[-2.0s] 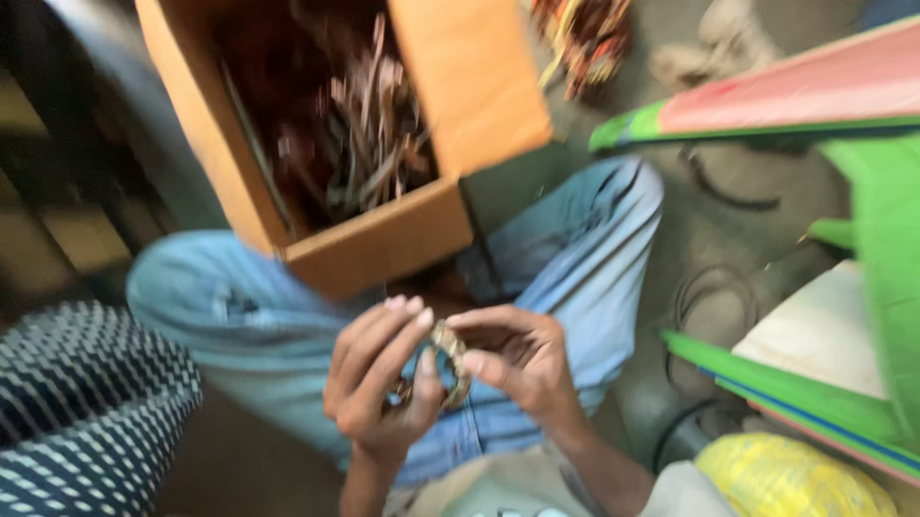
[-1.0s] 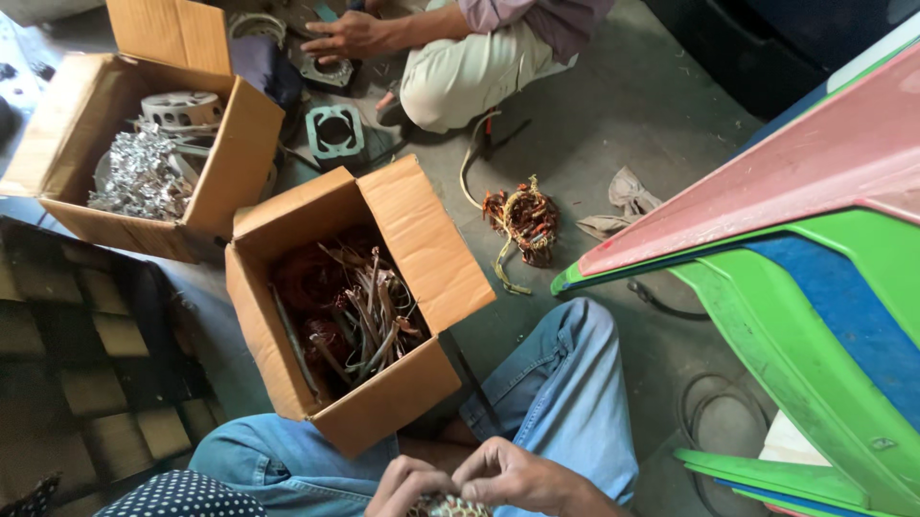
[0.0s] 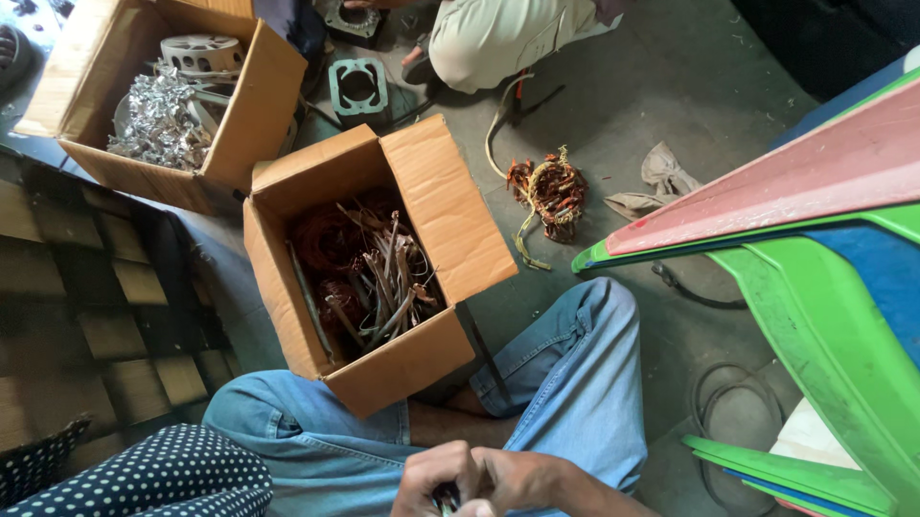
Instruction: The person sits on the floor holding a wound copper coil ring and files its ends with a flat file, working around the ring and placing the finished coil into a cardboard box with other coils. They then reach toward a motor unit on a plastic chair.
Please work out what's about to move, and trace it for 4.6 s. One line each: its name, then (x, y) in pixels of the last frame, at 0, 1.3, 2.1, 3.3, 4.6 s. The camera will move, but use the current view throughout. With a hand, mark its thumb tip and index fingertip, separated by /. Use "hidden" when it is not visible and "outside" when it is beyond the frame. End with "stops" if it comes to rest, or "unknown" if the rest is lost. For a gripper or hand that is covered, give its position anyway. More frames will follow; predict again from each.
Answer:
string-laced copper coil ring: (447, 501) (478, 472) (479, 467) (497, 476) (455, 514)
left hand: (488, 506)/(456, 493) (465, 430)/(459, 411) (450, 417)/(459, 410) (479, 483)/(472, 458) (379, 483)/(419, 515)
right hand: outside/(469, 510) (490, 419)/(475, 434) (472, 424)/(476, 417) (478, 462)/(483, 450) outside

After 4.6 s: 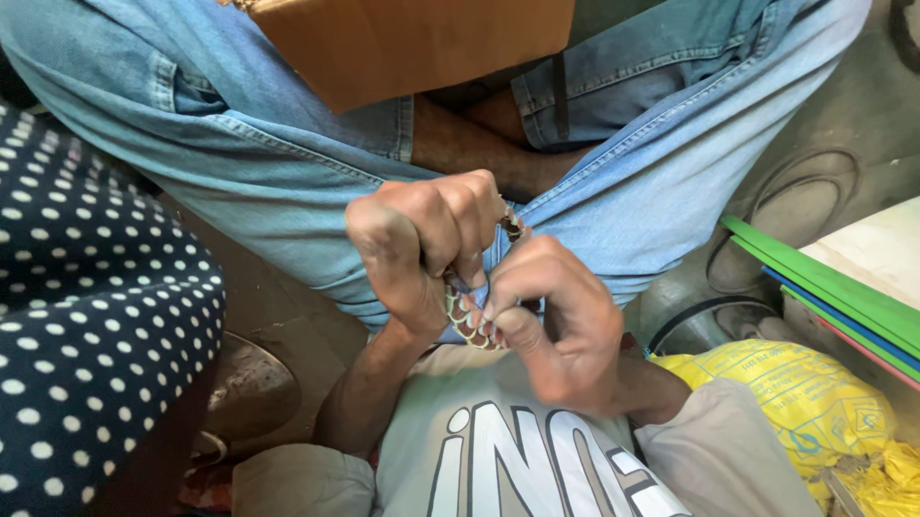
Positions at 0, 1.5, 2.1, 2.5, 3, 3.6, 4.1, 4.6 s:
string-laced copper coil ring: (477, 284) (469, 234) (469, 233) (463, 227) (458, 272) (457, 225) (453, 178) (457, 145)
left hand: (369, 238)/(421, 269) (273, 202)/(390, 230) (277, 171)/(403, 231) (309, 307)/(420, 274) (363, 274)/(439, 262) (387, 292)/(435, 248) (436, 131)/(435, 143) (337, 78)/(406, 117)
right hand: (495, 307)/(496, 300) (468, 302)/(473, 281) (473, 271)/(488, 253) (479, 306)/(485, 278) (494, 306)/(485, 290) (482, 287)/(488, 261) (489, 130)/(495, 121) (508, 115)/(511, 88)

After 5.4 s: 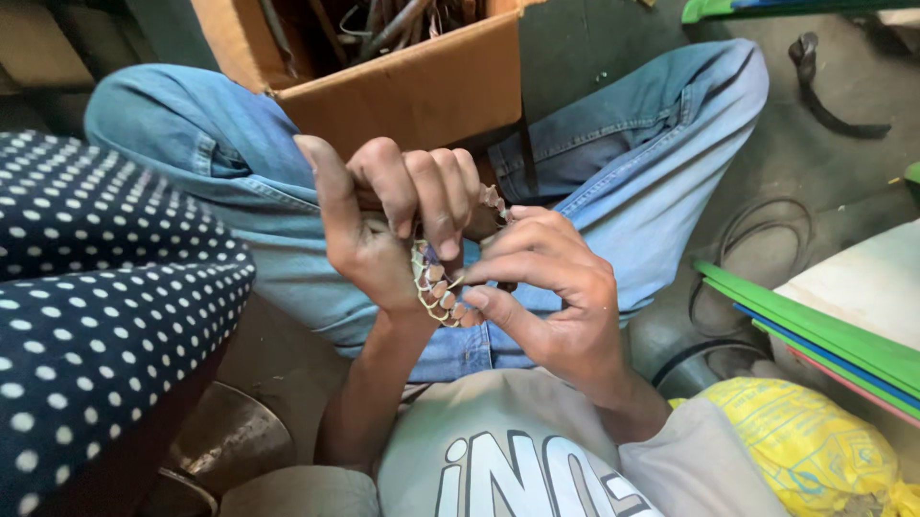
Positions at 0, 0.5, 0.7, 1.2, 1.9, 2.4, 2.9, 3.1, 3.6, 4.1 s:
string-laced copper coil ring: (457, 261) (456, 273) (456, 274) (460, 277) (471, 259) (458, 228) (460, 262) (459, 263) (461, 256) (462, 245)
left hand: (297, 152)/(394, 236) (314, 183)/(412, 259) (325, 194)/(420, 265) (350, 221)/(428, 269) (423, 217)/(437, 257) (426, 200)/(458, 198) (427, 224)/(459, 242) (427, 227)/(462, 246) (459, 222)/(471, 231) (450, 208)/(461, 214)
right hand: (472, 298)/(473, 282) (477, 323)/(472, 312) (478, 317)/(476, 300) (477, 304)/(486, 299) (476, 290)/(490, 285) (476, 260)/(485, 255) (481, 289)/(488, 283) (482, 293)/(485, 276) (477, 277)/(489, 272) (471, 257)/(483, 251)

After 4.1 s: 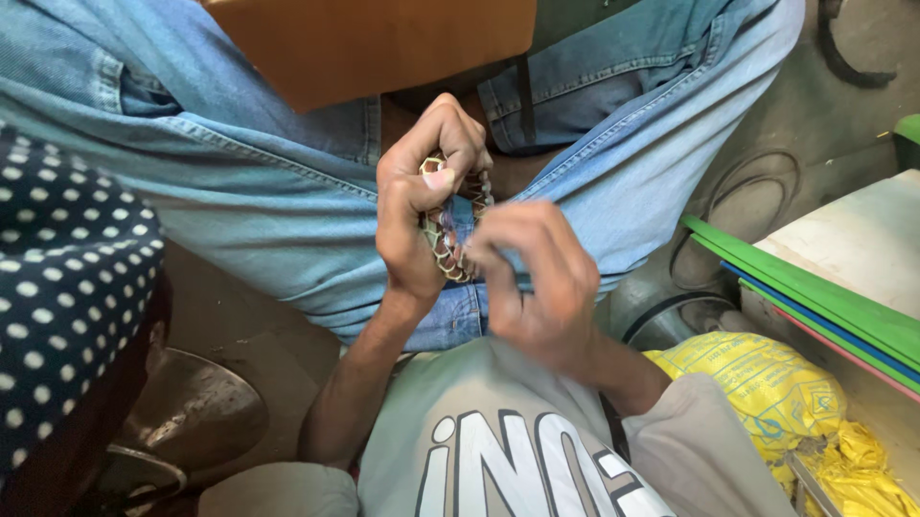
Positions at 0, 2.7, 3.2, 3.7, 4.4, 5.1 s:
string-laced copper coil ring: (453, 218) outside outside outside outside outside
right hand: (463, 231)/(477, 226) outside outside outside outside outside

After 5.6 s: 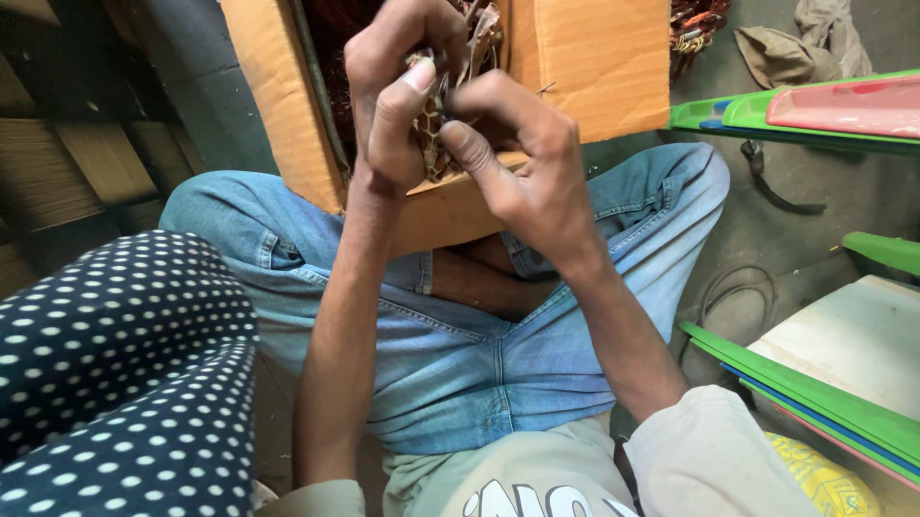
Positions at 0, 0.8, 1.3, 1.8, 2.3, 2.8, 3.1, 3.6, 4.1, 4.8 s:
string-laced copper coil ring: (430, 115) (416, 123) (399, 123) (421, 134) (428, 145) (436, 142) (426, 134) (430, 149) (393, 123) (364, 152)
left hand: (426, 77)/(451, 46) (388, 57)/(424, 39) (355, 33)/(408, 44) (376, 103)/(432, 72) (415, 155)/(419, 73) (406, 116)/(403, 75) (387, 114)/(390, 70) (403, 170)/(402, 102) (346, 128)/(349, 53) (299, 70)/(341, 90)
right hand: (439, 131)/(454, 120) (726, 147)/(789, 94) (404, 200)/(423, 154) (456, 169)/(456, 143) (462, 168)/(465, 143) (491, 146)/(483, 138) (464, 150)/(464, 126) (467, 154)/(467, 138) (410, 184)/(419, 140) (529, 209)/(529, 187)

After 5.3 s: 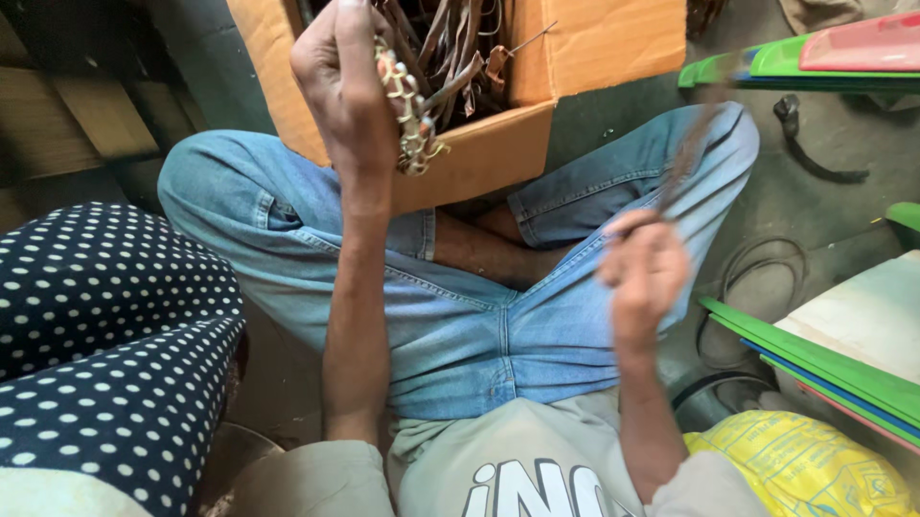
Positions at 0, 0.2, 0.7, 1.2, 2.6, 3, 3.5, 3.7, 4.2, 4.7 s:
string-laced copper coil ring: (405, 108) (403, 102) (399, 103) (395, 100) (400, 105) (413, 111) (394, 89) (388, 90) (398, 96) (391, 88)
long dark flat file: (687, 151) (490, 121) (422, 101) (419, 97) (416, 92) (434, 103) (434, 86) (409, 76) (418, 80) (439, 99)
left hand: (349, 4)/(367, 60) outside/(360, 61) (344, 2)/(364, 64) (337, 3)/(358, 70) (338, 17)/(347, 67) (335, 23)/(341, 73) (322, 2)/(325, 58) (319, 1)/(329, 57) (327, 11)/(335, 64) (321, 3)/(325, 48)
right hand: (642, 225)/(617, 231) (510, 229)/(497, 240) (455, 196)/(448, 212) (455, 196)/(452, 209) (439, 155)/(432, 162) (455, 192)/(458, 176) (463, 170)/(456, 195) (434, 150)/(433, 169) (443, 161)/(444, 153) (488, 210)/(482, 224)

